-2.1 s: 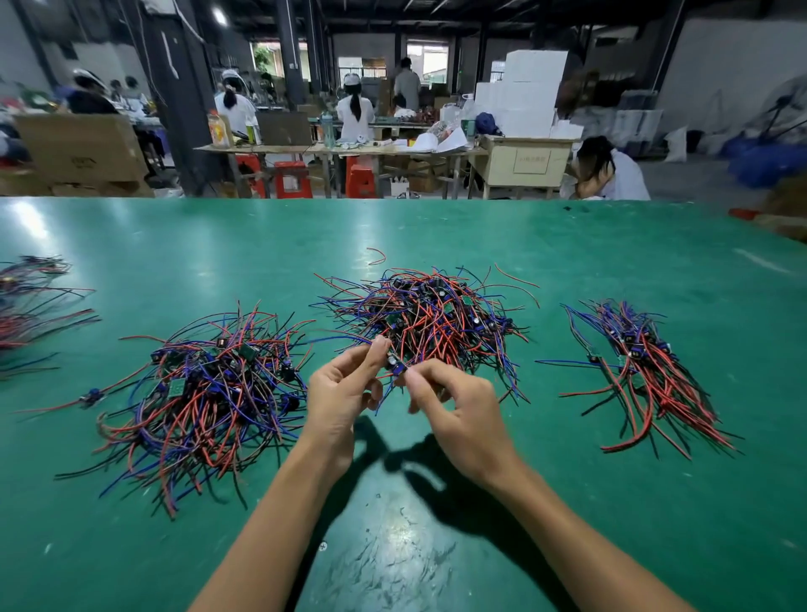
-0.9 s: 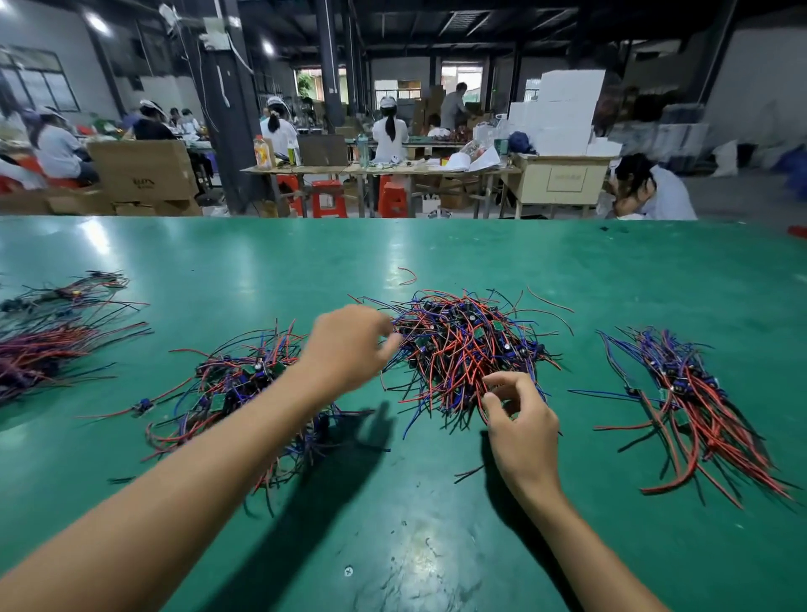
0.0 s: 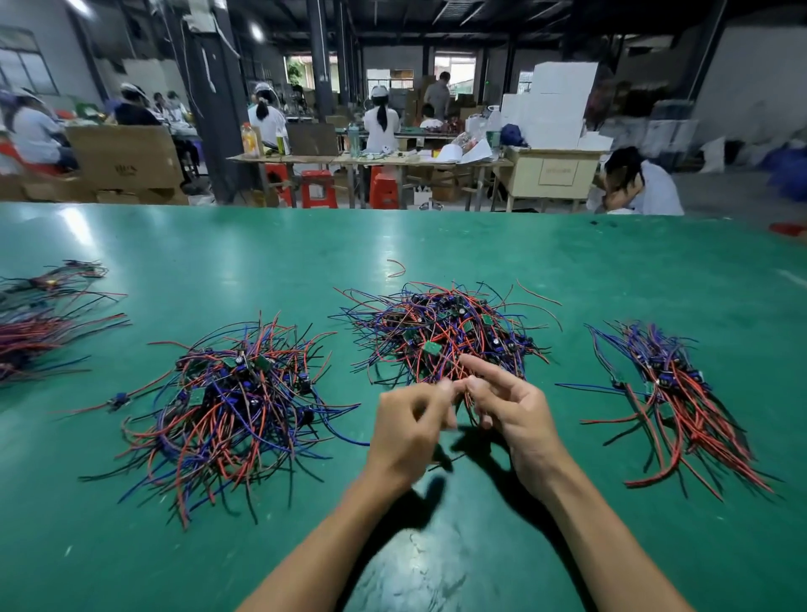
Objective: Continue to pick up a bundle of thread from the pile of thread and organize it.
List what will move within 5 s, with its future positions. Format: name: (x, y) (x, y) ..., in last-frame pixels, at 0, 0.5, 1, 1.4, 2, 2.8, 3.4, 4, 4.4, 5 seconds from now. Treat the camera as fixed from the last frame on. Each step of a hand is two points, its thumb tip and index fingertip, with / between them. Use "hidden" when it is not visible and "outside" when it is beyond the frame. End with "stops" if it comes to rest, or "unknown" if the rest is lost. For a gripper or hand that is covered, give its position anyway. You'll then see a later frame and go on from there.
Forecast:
small circuit board with wires: (450, 394) (433, 367) (457, 414) (449, 395) (275, 345) hidden hidden hidden hidden hidden
small circuit board with wires: hidden hidden hidden hidden hidden (446, 404) (429, 373) (465, 392) (445, 421) (439, 431)
left hand: (451, 379)/(455, 420) (426, 363)/(460, 382) (452, 401)/(472, 438) (456, 405)/(447, 407) (282, 337)/(268, 342) (454, 394)/(453, 386) (442, 384)/(433, 360) (469, 421)/(454, 373) (460, 399)/(453, 377) (460, 411)/(465, 401)
right hand: (465, 382)/(458, 360) (481, 368)/(429, 393) (459, 392)/(449, 384) (468, 387)/(456, 371) (480, 396)/(491, 376) (519, 380)/(504, 386) (508, 381)/(500, 399) (477, 382)/(480, 377) (469, 390)/(477, 361) (462, 397)/(476, 363)

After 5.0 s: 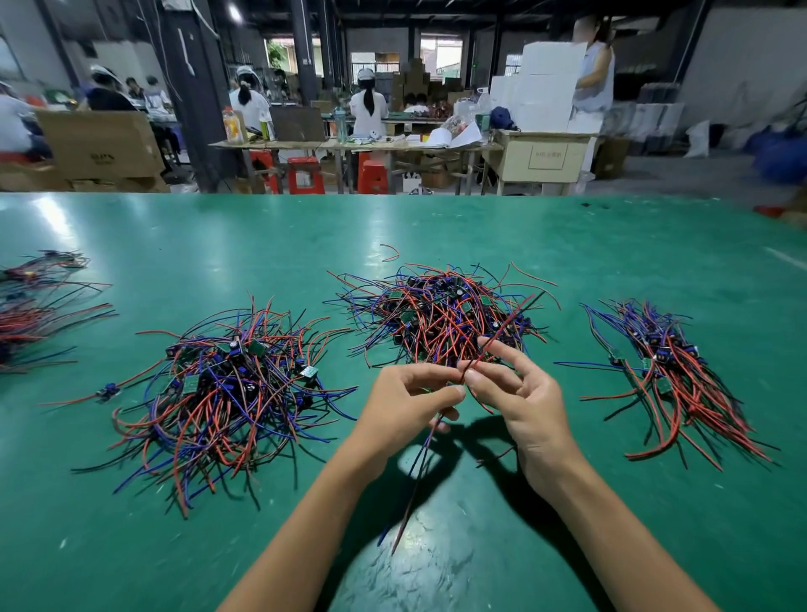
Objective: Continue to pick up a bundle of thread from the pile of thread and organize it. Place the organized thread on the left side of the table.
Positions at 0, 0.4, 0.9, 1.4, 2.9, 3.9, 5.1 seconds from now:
small circuit board with wires: (441, 410) (451, 418) (448, 437) (459, 441) (461, 416) (470, 454) (485, 358)
left hand: (462, 389)/(467, 380) (467, 388)/(477, 395) (476, 405)/(469, 419) (488, 420)/(490, 434) (464, 391)/(478, 385) (495, 434)/(493, 444) (432, 375)/(445, 364)
right hand: (465, 375)/(477, 341) (467, 369)/(458, 370) (497, 362)/(477, 357) (532, 346)/(500, 342) (470, 367)/(464, 364) (541, 357)/(518, 352) (528, 349)/(515, 343)

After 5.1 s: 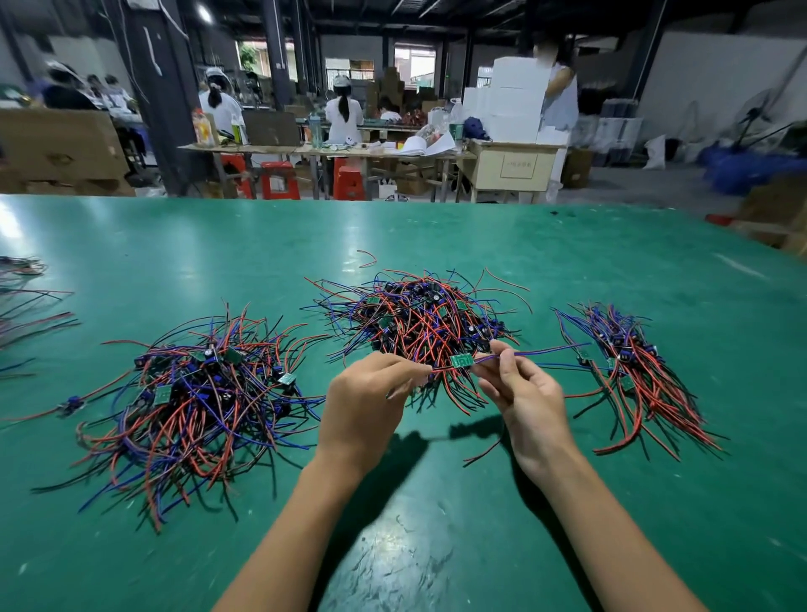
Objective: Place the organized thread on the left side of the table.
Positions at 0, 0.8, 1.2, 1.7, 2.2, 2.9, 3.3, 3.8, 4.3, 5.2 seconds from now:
small circuit board with wires: (462, 361) (490, 370) (513, 370) (507, 373) (507, 372) (517, 382) (560, 357) hidden hidden hidden
left hand: (410, 379)/(423, 368) (399, 375)/(405, 358) (396, 376)/(397, 351) (393, 381)/(392, 368) (394, 364)/(395, 365) (391, 379)/(402, 375) (392, 384)/(381, 360) (362, 385)/(364, 353) (395, 343)/(421, 358) (428, 394)/(443, 404)
right hand: (502, 351)/(489, 346) (533, 347)/(525, 364) (554, 350)/(544, 365) (545, 356)/(538, 369) (551, 354)/(543, 365) (556, 346)/(547, 359) (557, 303)/(546, 303) (492, 350)/(507, 361) (445, 363)/(446, 369) (429, 368)/(421, 367)

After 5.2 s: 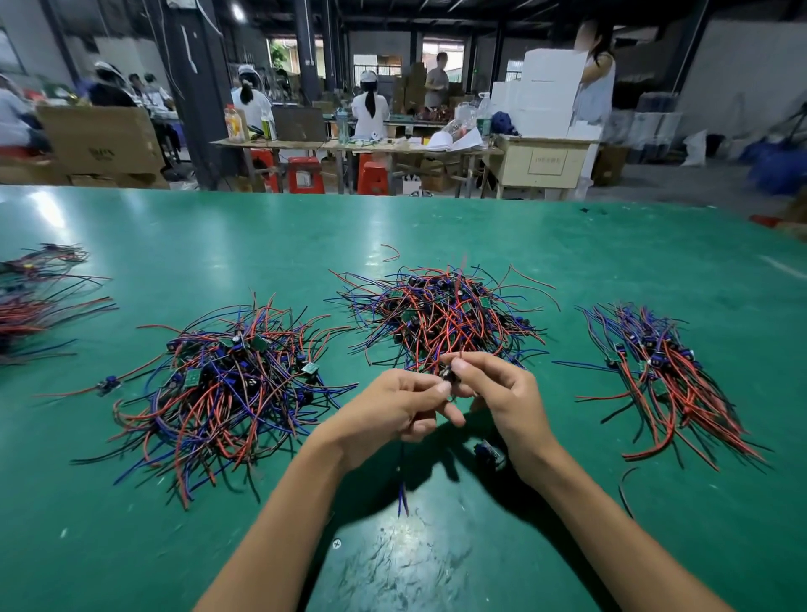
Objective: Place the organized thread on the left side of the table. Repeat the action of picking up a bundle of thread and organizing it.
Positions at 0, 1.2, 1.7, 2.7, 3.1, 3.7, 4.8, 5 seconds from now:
small circuit board with wires: (489, 454) (478, 465) (440, 398) (445, 376) (470, 409) (412, 360) hidden hidden
small circuit board with wires: hidden hidden hidden hidden hidden hidden (470, 391) (474, 412)
left hand: (451, 389)/(466, 399) (468, 377)/(463, 364) (463, 399)/(458, 379) (439, 341)/(447, 343) (482, 384)/(484, 382) (424, 330)/(431, 341) (458, 385)/(463, 344) (466, 391)/(467, 381)
right hand: (453, 362)/(444, 361) (525, 432)/(538, 442) (549, 411)/(543, 394) (515, 419)/(515, 389) (494, 405)/(522, 379) (481, 402)/(493, 380) (511, 382)/(511, 381) (550, 381)/(541, 378)

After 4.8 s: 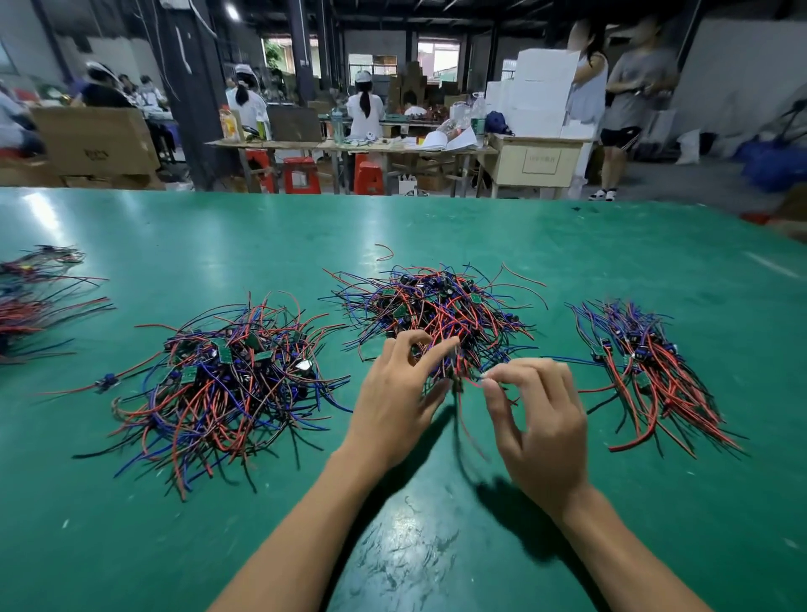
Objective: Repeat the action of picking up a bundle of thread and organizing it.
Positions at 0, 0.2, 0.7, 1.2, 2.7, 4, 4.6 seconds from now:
small circuit board with wires: hidden (443, 382) (444, 371) (456, 377) (442, 411) (420, 360) (464, 390)
small circuit board with wires: (458, 385) (461, 404) (481, 413) stops
left hand: (447, 379)/(451, 340) (454, 385)/(456, 375) (438, 338)/(439, 334) (465, 380)/(460, 353) (455, 388)/(464, 395) (421, 343)/(428, 350) (450, 348)/(466, 367)
right hand: (496, 375)/(495, 374) (531, 373)/(523, 370) (556, 353)/(540, 350) (474, 374)/(463, 399) (460, 370)/(438, 376) (428, 388)/(439, 374) (463, 365)/(469, 388)

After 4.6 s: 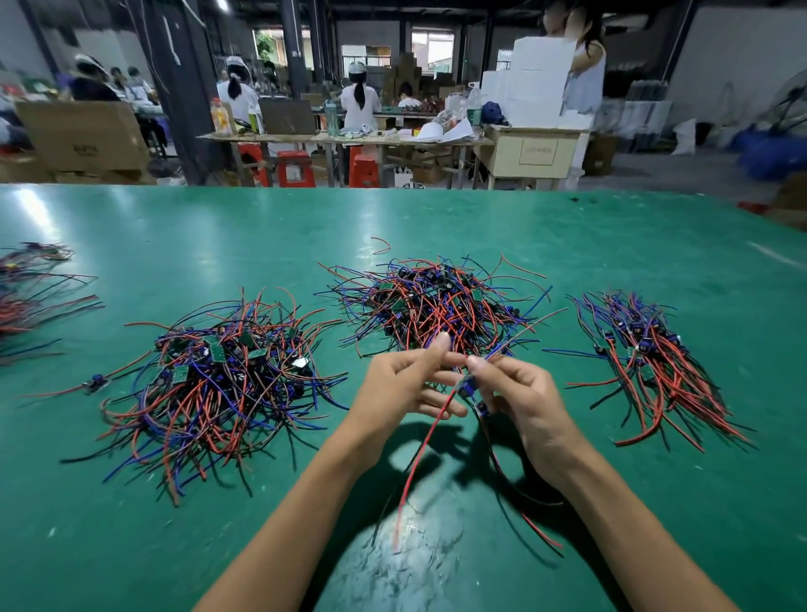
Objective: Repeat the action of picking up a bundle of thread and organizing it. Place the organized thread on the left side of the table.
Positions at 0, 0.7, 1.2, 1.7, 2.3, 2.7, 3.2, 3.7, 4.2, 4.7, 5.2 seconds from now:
small circuit board with wires: (467, 386) (453, 402) (451, 428) (455, 394) (628, 336) (632, 343) hidden hidden hidden hidden hidden
small circuit board with wires: (482, 410) (482, 410) (482, 410) (482, 410) (482, 410) (482, 410) (479, 411) (467, 366) (460, 340) (507, 350) (460, 394)
left hand: (451, 343)/(468, 362) (462, 381)/(468, 392) (471, 410)/(467, 424) (462, 371)/(467, 379) (441, 354)/(450, 358) (440, 362)/(447, 361) (471, 415)/(496, 389) (451, 371)/(455, 353) (426, 347)/(435, 323) (475, 354)/(468, 381) (458, 379)/(470, 382)
right hand: (465, 360)/(472, 384) (469, 366)/(444, 372) (531, 354)/(516, 344) (467, 362)/(451, 375) (596, 304)/(624, 314) (614, 353)/(608, 327) (500, 357)/(504, 352) (462, 384)/(455, 359) (486, 342)/(466, 332) (506, 340)/(501, 332) (460, 361)/(452, 360)

